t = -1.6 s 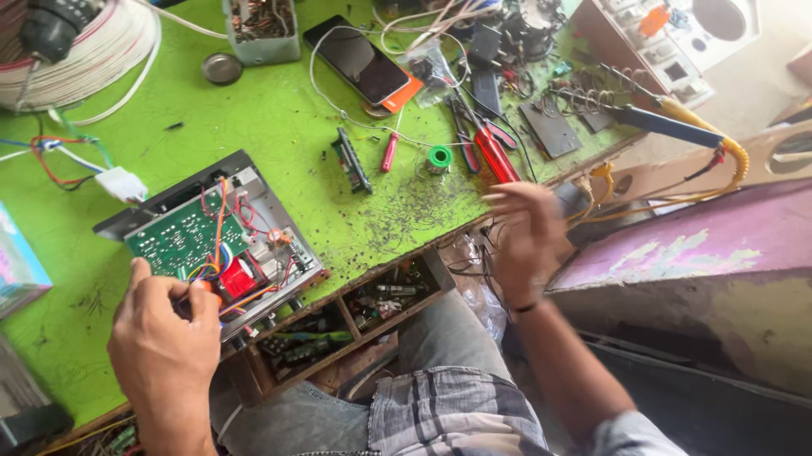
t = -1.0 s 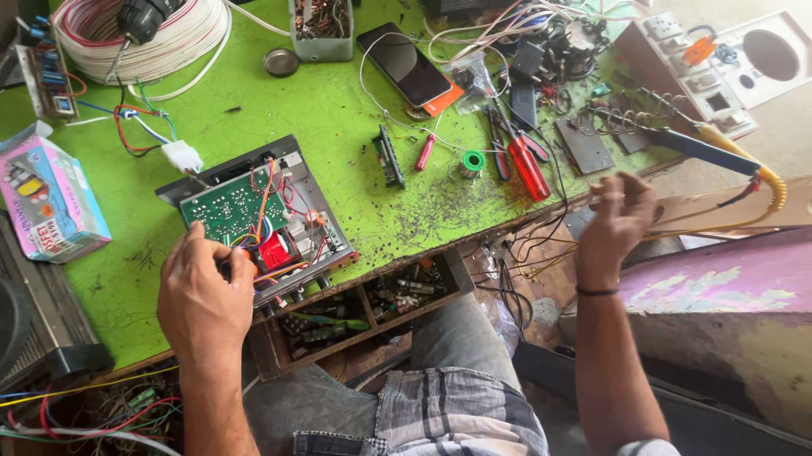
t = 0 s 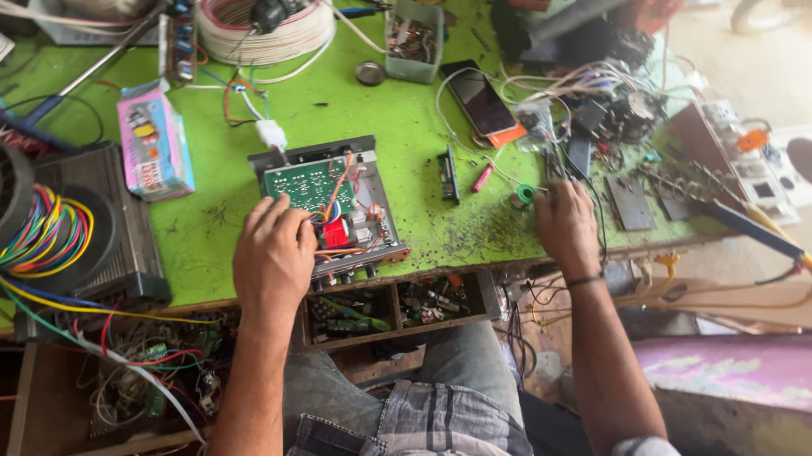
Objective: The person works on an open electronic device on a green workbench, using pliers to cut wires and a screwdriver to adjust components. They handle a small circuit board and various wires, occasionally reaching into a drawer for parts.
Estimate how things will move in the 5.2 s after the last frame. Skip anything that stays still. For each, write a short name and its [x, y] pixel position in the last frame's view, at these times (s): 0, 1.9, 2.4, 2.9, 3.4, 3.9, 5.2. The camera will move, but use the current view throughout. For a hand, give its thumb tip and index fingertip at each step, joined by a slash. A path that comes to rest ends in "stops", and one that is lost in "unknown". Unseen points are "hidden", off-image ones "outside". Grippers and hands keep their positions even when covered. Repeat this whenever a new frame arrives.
blue-handled cutting pliers: hidden hidden [428, 208] [428, 208] [428, 208] [428, 208] [447, 195]
left hand: [308, 220]/[300, 214] [315, 208]/[308, 203] [320, 201]/[311, 191] [323, 198]/[315, 204] [323, 201]/[316, 210] [328, 200]/[310, 198] [325, 207]/[316, 208]

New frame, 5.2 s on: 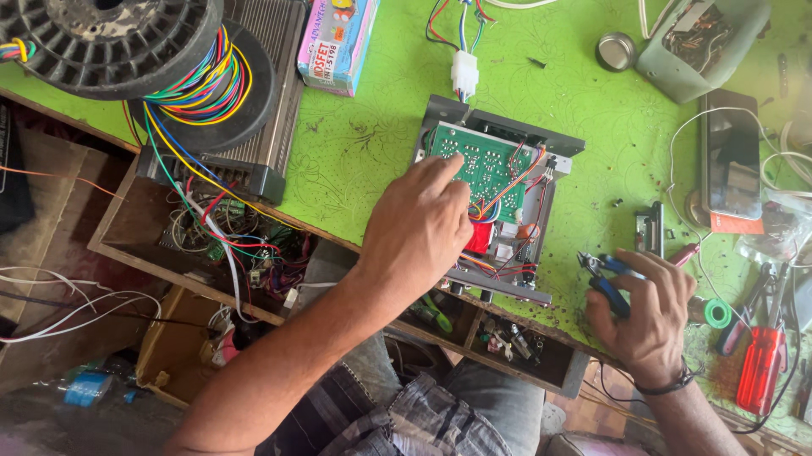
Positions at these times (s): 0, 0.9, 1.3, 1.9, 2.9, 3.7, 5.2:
blue-handled cutting pliers: [606, 277] [600, 276] [598, 275] [597, 276] [595, 266] [587, 288] [587, 288]
left hand: [460, 211]/[449, 204] [436, 187]/[423, 187] [447, 220]/[435, 219] [448, 222]/[438, 217] [461, 221]/[464, 206] [454, 213]/[451, 186] [454, 223]/[449, 194]
right hand: [589, 286]/[618, 272] [584, 284]/[613, 247] [584, 284]/[612, 247] [581, 284]/[611, 247] [582, 276]/[615, 242] [488, 227]/[479, 201] [482, 218]/[475, 203]

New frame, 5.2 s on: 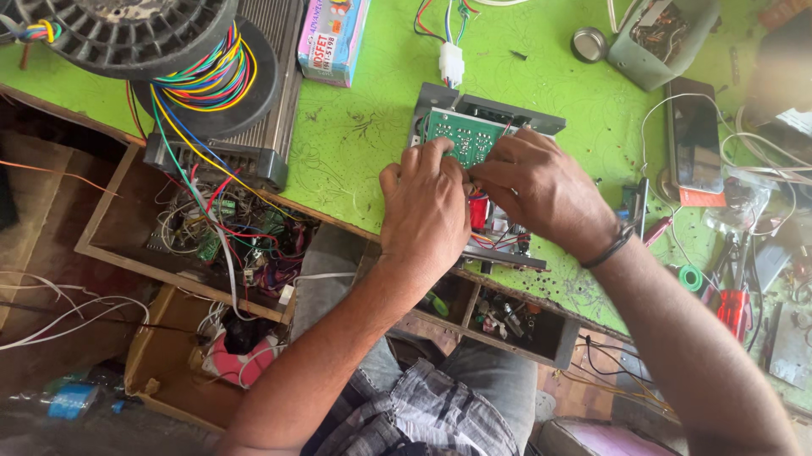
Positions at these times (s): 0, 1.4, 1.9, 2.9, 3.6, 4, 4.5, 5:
blue-handled cutting pliers: [581, 247] [581, 247] [581, 247] [548, 194] [496, 188] [517, 210] [542, 237] [566, 262]
left hand: [456, 197]/[451, 169] [460, 189]/[440, 170] [472, 191]/[457, 170] [461, 178]/[455, 171] [447, 184]/[440, 176] [416, 180]/[414, 177] [413, 183]/[396, 179] [411, 175]/[403, 166]
right hand: [483, 189]/[477, 175] [486, 191]/[475, 172] [521, 162]/[518, 151] [539, 218]/[556, 172] [489, 207]/[502, 184] [443, 186]/[459, 180] [446, 181]/[465, 184] [543, 259]/[577, 230]

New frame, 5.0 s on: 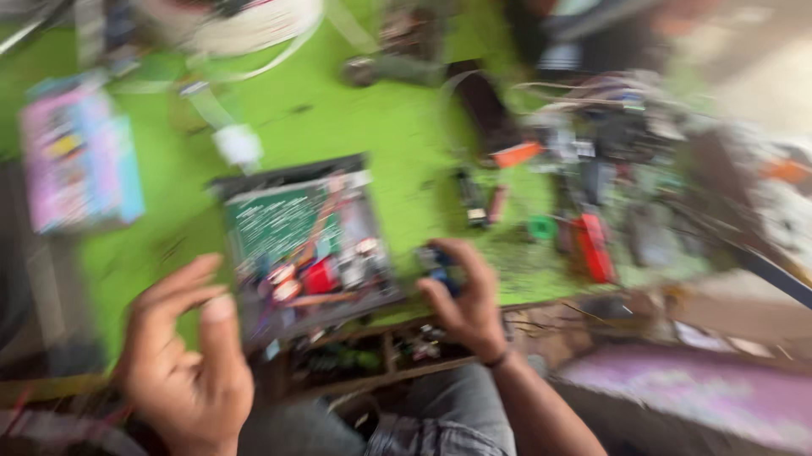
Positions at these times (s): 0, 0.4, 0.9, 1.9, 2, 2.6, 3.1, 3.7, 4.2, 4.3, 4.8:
blue-handled cutting pliers: [438, 266] [432, 240] [428, 233] [431, 236] [430, 235] [346, 283] [351, 289] [333, 214] [329, 223] stops
left hand: [224, 292]/[217, 284] [226, 305]/[214, 301] [278, 280]/[266, 270] [280, 271]/[259, 271] [278, 268]/[265, 274] [274, 263]/[266, 258] [267, 250]/[266, 247] [274, 264]/[272, 260] [267, 263]/[269, 265] [267, 272]/[271, 268] [281, 259]/[279, 250]
right hand: [414, 277]/[430, 237] [421, 255]/[422, 224] [416, 254]/[424, 222] [420, 255]/[426, 223] [419, 256]/[425, 223] [351, 312]/[317, 280] [355, 315]/[320, 282] [341, 236]/[328, 200] [337, 245]/[330, 208] stops

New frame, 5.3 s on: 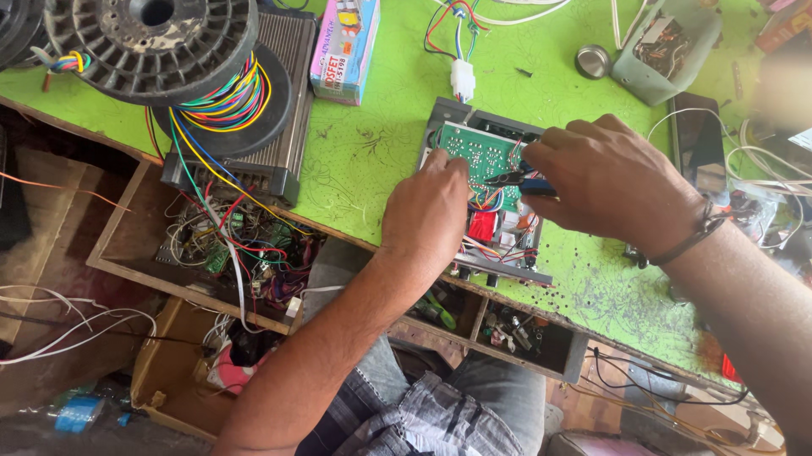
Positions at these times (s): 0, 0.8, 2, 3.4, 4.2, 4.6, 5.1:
blue-handled cutting pliers: [527, 181] [538, 185] [513, 184] [495, 192] [513, 207] [511, 187] [479, 157]
left hand: [461, 189]/[453, 182] [465, 184]/[456, 176] [466, 191]/[461, 185] [465, 187]/[456, 183] [443, 196]/[438, 178] [437, 191]/[431, 174] [433, 184]/[427, 177]
right hand: [527, 203]/[537, 167] [536, 208]/[543, 166] [511, 208]/[519, 173] [499, 218]/[530, 195] [502, 216]/[515, 181] [485, 199]/[505, 164] [467, 175]/[487, 140]

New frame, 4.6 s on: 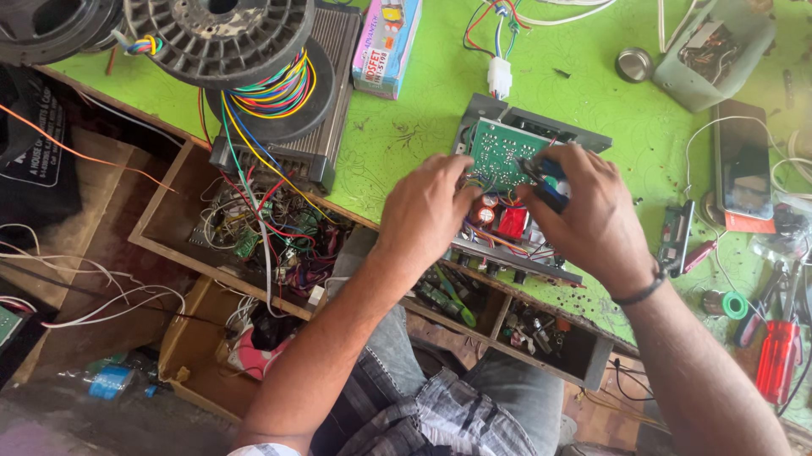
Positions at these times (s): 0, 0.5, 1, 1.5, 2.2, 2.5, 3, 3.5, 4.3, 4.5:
blue-handled cutting pliers: [546, 184] [514, 153] [525, 191] [499, 191] [481, 187] [477, 187] [472, 210] [467, 210] [631, 312] [645, 305]
open metal electronic device with green circuit board: [521, 190] [521, 190] [521, 190] [521, 190] [508, 189] [505, 189] [500, 198] [498, 197] [521, 202] [521, 202]
left hand: [470, 184]/[464, 167] [466, 177]/[461, 170] [473, 165]/[465, 163] [468, 164]/[460, 163] [458, 169]/[454, 169] [461, 168]/[455, 169] [459, 188]/[456, 187] [458, 194]/[456, 195] [564, 212]/[557, 206] [609, 166]/[607, 148]
right hand: [518, 194]/[541, 160] [500, 170]/[523, 136] [514, 214]/[538, 177] [490, 210]/[520, 193] [489, 206]/[510, 197] [474, 210]/[508, 203] [457, 226]/[499, 228] [449, 227]/[491, 233] [609, 308]/[649, 290] [620, 304]/[664, 283]

